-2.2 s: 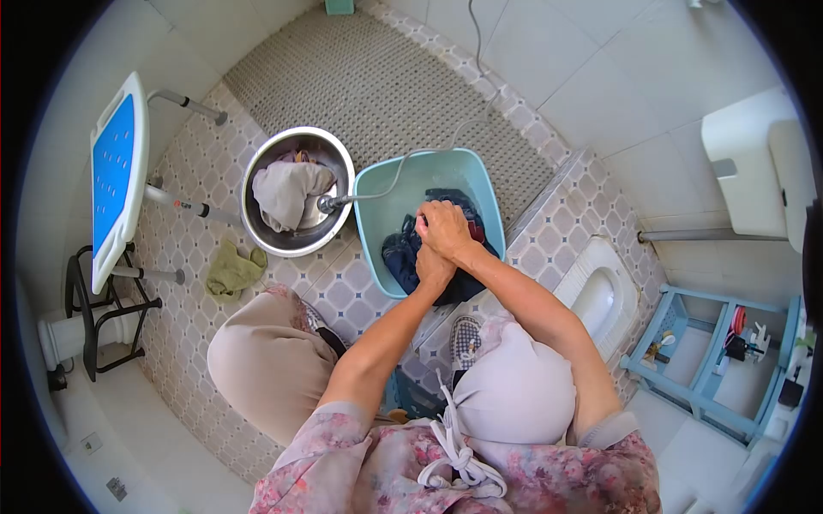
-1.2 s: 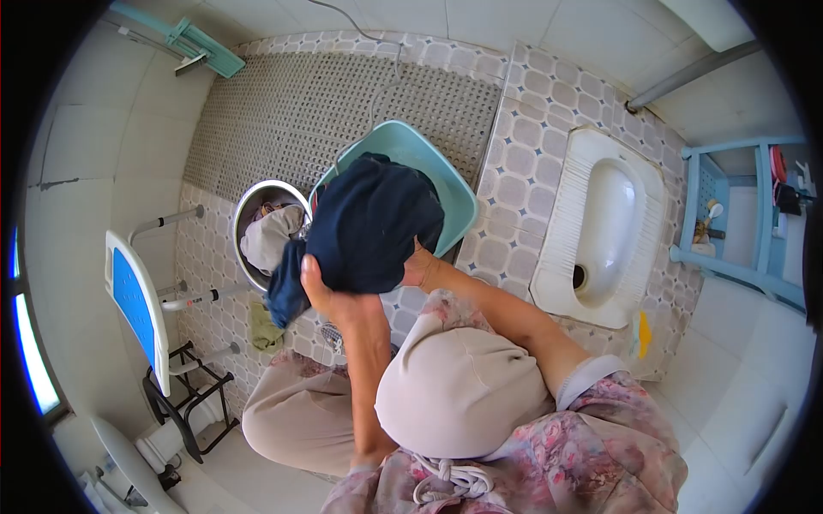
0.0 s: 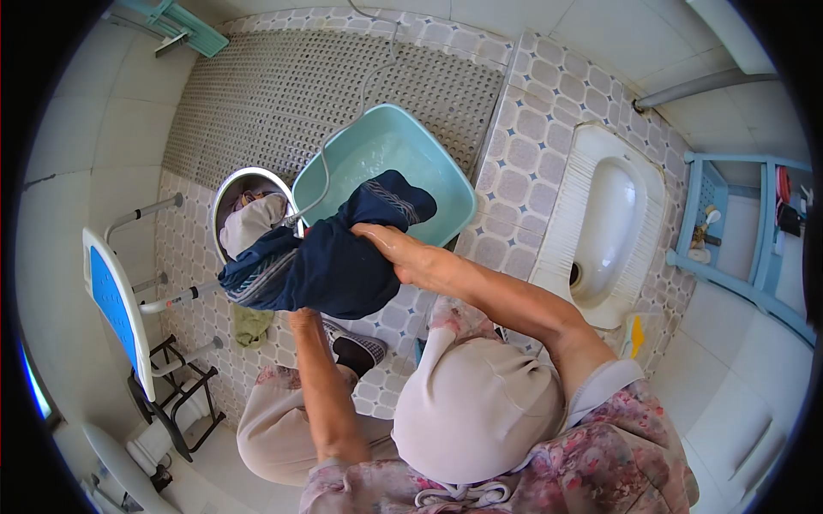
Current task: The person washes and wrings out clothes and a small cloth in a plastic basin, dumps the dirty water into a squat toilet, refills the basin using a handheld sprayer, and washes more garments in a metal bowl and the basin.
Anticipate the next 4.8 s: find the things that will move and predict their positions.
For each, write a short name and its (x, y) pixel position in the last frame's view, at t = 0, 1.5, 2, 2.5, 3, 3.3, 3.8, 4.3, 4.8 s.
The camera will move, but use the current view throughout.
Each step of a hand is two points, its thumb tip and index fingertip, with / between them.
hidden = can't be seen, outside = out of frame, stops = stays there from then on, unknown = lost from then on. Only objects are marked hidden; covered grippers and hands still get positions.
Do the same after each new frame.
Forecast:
navy blue garment with red patch: (332, 257) (392, 271) (400, 260) (355, 284) (373, 269) (369, 279) (383, 284) (359, 287) (369, 286)
left hand: (319, 251)/(308, 230) (383, 253)/(381, 222) (404, 245)/(365, 225) (358, 247)/(359, 218) (371, 247)/(384, 221) (363, 245)/(374, 220) (391, 237)/(396, 227) (362, 233)/(374, 222) (373, 236)/(397, 221)
right hand: (352, 228)/(343, 241) (381, 173)/(370, 170) (373, 198)/(379, 173) (349, 176)/(345, 189) (379, 145)/(333, 150) (334, 189)/(338, 201) (342, 213)/(361, 215) (312, 205)/(319, 201) (335, 224)/(336, 231)

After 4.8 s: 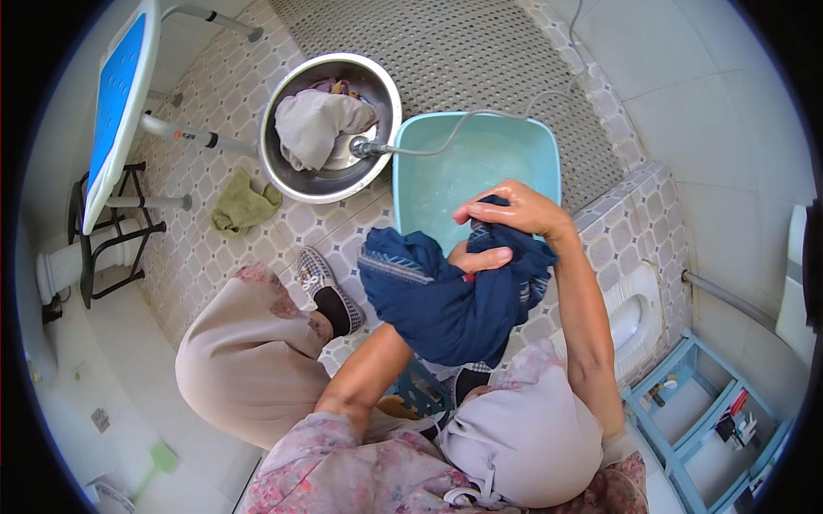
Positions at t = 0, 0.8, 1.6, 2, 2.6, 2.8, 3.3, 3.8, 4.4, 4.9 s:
navy blue garment with red patch: (455, 289) (444, 294) (479, 239) (502, 205) (603, 278) (670, 253) (737, 257) (628, 273) (556, 207) (570, 221)
left hand: (500, 250)/(511, 245) (470, 277)/(454, 249) (474, 218)/(458, 211) (407, 179)/(422, 177) (522, 199)/(533, 174) (560, 186)/(560, 141) (653, 99)/(601, 65) (568, 183)/(528, 131) (496, 168)/(482, 110) (516, 151)/(491, 96)
right hand: (473, 210)/(459, 213) (446, 223)/(447, 222) (405, 355)/(380, 334) (539, 352)/(560, 349) (688, 360)/(711, 339) (753, 366)/(773, 321) unknown

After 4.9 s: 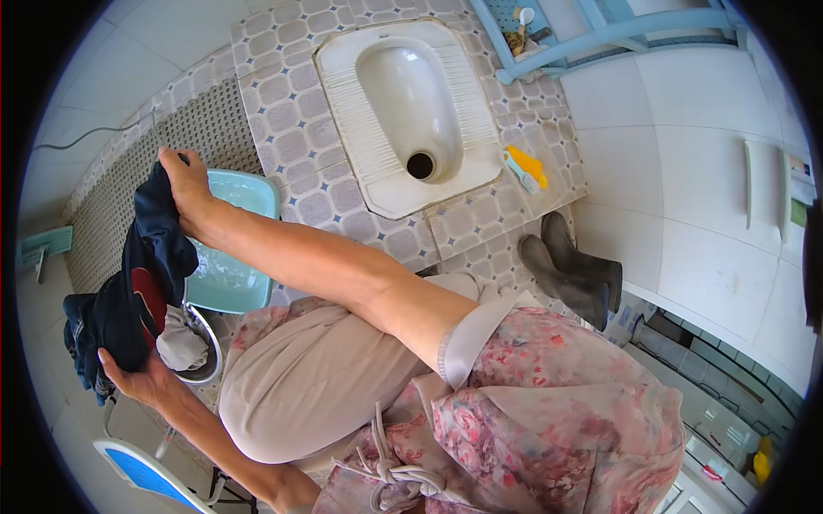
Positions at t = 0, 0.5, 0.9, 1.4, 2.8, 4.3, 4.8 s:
navy blue garment with red patch: (134, 285) (123, 306) (126, 307) (122, 329) (160, 309) (152, 261) (143, 266)
left hand: (102, 351)/(102, 328) (116, 365)/(99, 347) (119, 359)/(103, 343) (166, 351)/(141, 350) (201, 276)/(191, 247) (113, 328)/(116, 314) (158, 319)/(133, 301)
right hand: (167, 151)/(168, 156) (146, 169)/(145, 173) (160, 176)/(159, 183) (106, 232)/(114, 241) (125, 335)/(122, 327) (181, 189)/(148, 219) (165, 230)/(166, 243)

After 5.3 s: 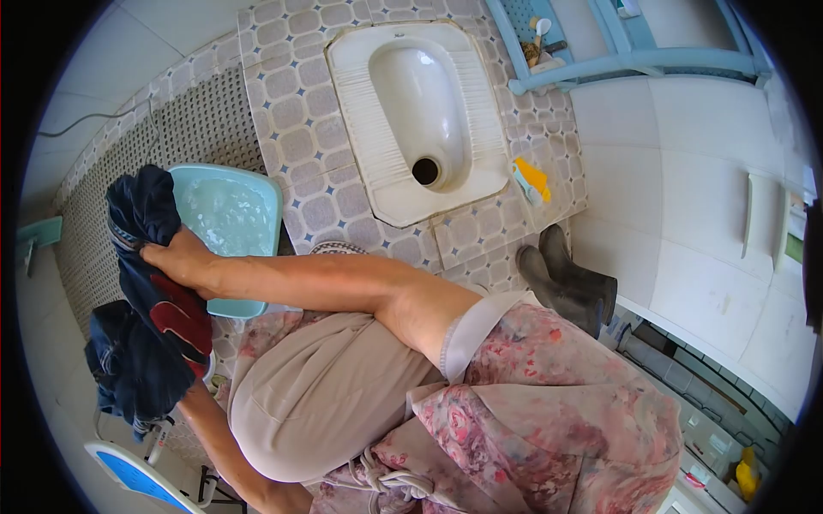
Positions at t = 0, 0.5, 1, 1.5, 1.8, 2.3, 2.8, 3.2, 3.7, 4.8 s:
navy blue garment with red patch: (148, 308) (149, 327) (161, 318) (172, 332) (169, 346) (168, 344) (172, 351) (172, 339) (134, 342) (321, 119)
left hand: (120, 344)/(133, 292) (128, 347)/(142, 303) (140, 307)/(169, 275) (152, 326)/(163, 302) (149, 309)/(155, 287) (137, 339)/(175, 290) (140, 339)/(157, 298) (143, 327)/(157, 292) (133, 308)/(141, 282) (275, 200)/(268, 187)
right hand: (150, 248)/(172, 224) (139, 287)/(162, 252) (160, 184)/(162, 197) (119, 262)/(124, 238) (121, 277)/(125, 249) (109, 248)/(91, 246) (116, 265)/(135, 257) (132, 234)/(140, 216) (159, 368)/(105, 305) (333, 67)/(353, 60)

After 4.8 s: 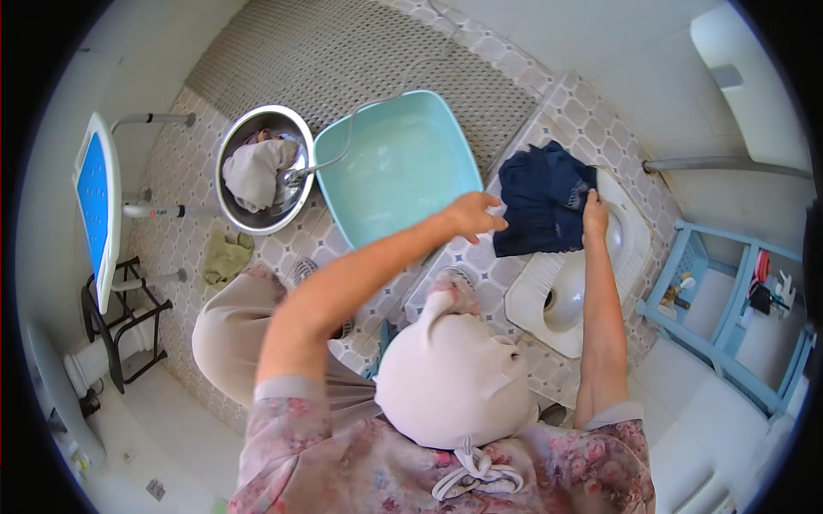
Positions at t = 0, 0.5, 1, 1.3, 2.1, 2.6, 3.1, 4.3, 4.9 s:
small olive green cloth: (228, 257) (228, 257) (231, 254) (218, 256) (399, 208) (404, 187) (379, 195) (399, 167) (373, 210)
left hand: (506, 227)/(496, 207) (192, 244)/(194, 242) (216, 272)/(222, 281) (200, 267)/(200, 263) (387, 213)/(383, 180) (376, 164)/(370, 171) (377, 166)/(392, 172) (376, 167)/(369, 167) (377, 168)/(394, 173)
right hand: (590, 189)/(596, 195) (607, 188)/(613, 192) (471, 193)/(463, 188) (424, 217)/(418, 215) (396, 206)/(389, 175) (411, 171)/(415, 140) (345, 182)/(351, 179) (411, 177)/(411, 149) (359, 181)/(365, 180)

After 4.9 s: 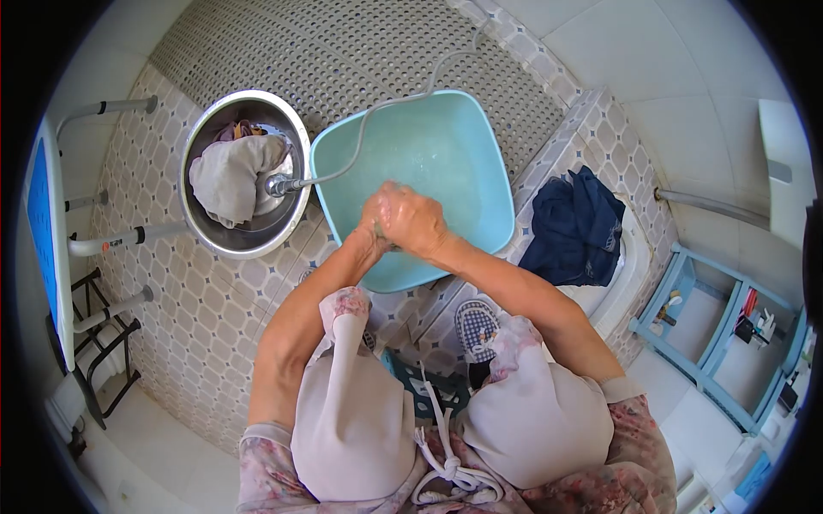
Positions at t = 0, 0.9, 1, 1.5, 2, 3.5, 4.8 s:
small olive green cloth: (382, 231) (410, 196) (406, 200) (390, 229) (404, 207) (390, 223) (411, 196)
left hand: (393, 183)/(412, 189) (389, 188)/(396, 190) (393, 181)/(408, 184) (390, 179)/(408, 185) (391, 196)/(366, 178) (403, 185)/(411, 191) (399, 184)/(388, 174)
right hand: (380, 208)/(385, 204) (427, 196)/(428, 174) (416, 204)/(413, 186) (384, 193)/(393, 192) (429, 198)/(438, 180) (368, 245)/(385, 223) (423, 194)/(423, 178)

